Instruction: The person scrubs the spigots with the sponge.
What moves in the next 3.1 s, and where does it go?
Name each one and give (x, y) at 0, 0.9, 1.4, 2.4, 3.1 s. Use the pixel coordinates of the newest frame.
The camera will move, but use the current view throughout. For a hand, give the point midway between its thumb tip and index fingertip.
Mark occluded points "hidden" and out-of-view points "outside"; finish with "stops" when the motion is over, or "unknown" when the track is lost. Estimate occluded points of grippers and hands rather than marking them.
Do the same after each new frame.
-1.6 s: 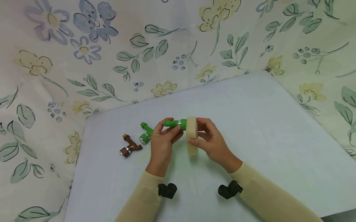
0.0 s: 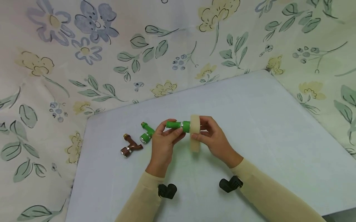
green spigot: (178, 125) (176, 124) (178, 127) (169, 121) (174, 144)
left hand: (178, 125) (177, 124) (178, 126) (168, 124) (173, 149)

